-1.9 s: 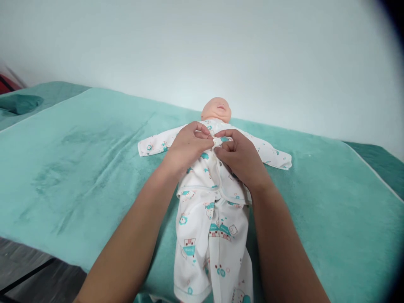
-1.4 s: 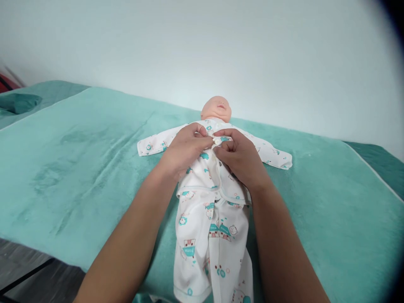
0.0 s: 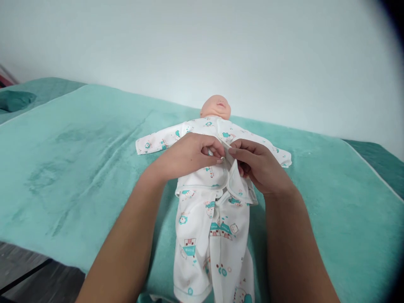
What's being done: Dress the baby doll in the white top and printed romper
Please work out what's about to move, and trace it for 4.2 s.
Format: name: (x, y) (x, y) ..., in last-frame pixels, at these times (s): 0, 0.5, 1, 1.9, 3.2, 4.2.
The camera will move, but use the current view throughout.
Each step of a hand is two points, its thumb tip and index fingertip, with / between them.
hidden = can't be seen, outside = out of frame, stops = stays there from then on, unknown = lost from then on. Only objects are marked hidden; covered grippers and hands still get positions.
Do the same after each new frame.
white printed baby top: (218, 166) (218, 167) (218, 169) (217, 167) (206, 165) (205, 167)
left hand: (220, 160)/(225, 160) (220, 159)/(221, 164) (227, 155)/(224, 155) (227, 155)/(220, 148) (176, 209)/(181, 194) (168, 194)/(169, 206)
right hand: (227, 150)/(234, 160) (228, 157)/(229, 157) (225, 154)/(228, 155) (219, 164)/(223, 155) (228, 178)/(222, 168) (221, 197)/(209, 195)

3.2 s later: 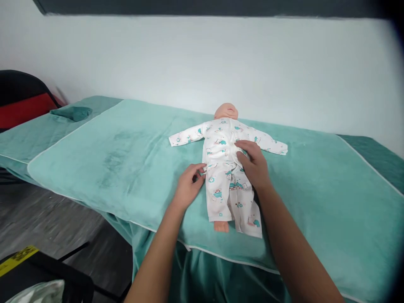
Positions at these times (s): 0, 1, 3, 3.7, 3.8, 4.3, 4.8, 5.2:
left hand: (204, 176)/(207, 167) (198, 168)/(198, 176) (167, 141)/(165, 130) (168, 136)/(165, 122) (170, 141)/(172, 126) (199, 204)/(198, 184) (220, 224)/(218, 203) (209, 223)/(214, 204)
right hand: (239, 153)/(235, 146) (236, 163)/(228, 161) (274, 151)/(273, 143) (282, 148)/(282, 139) (278, 151)/(278, 139) (256, 206)/(254, 187) (233, 227)/(230, 213) (226, 225)/(222, 227)

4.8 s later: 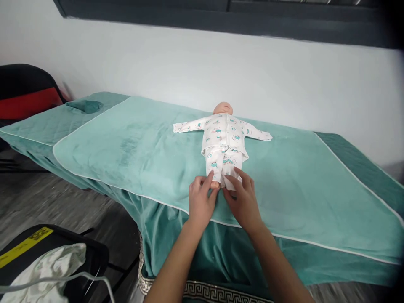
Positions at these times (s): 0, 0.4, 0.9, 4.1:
crumpled white and pale green garment: (47, 273) (47, 273) (47, 273) (335, 144)
left hand: (217, 187)/(215, 172) (209, 186)/(213, 170) (200, 190)/(205, 178) (207, 252)/(218, 240)
right hand: (226, 188)/(224, 178) (221, 185)/(218, 186) (239, 193)/(240, 184) (312, 159)/(321, 148)

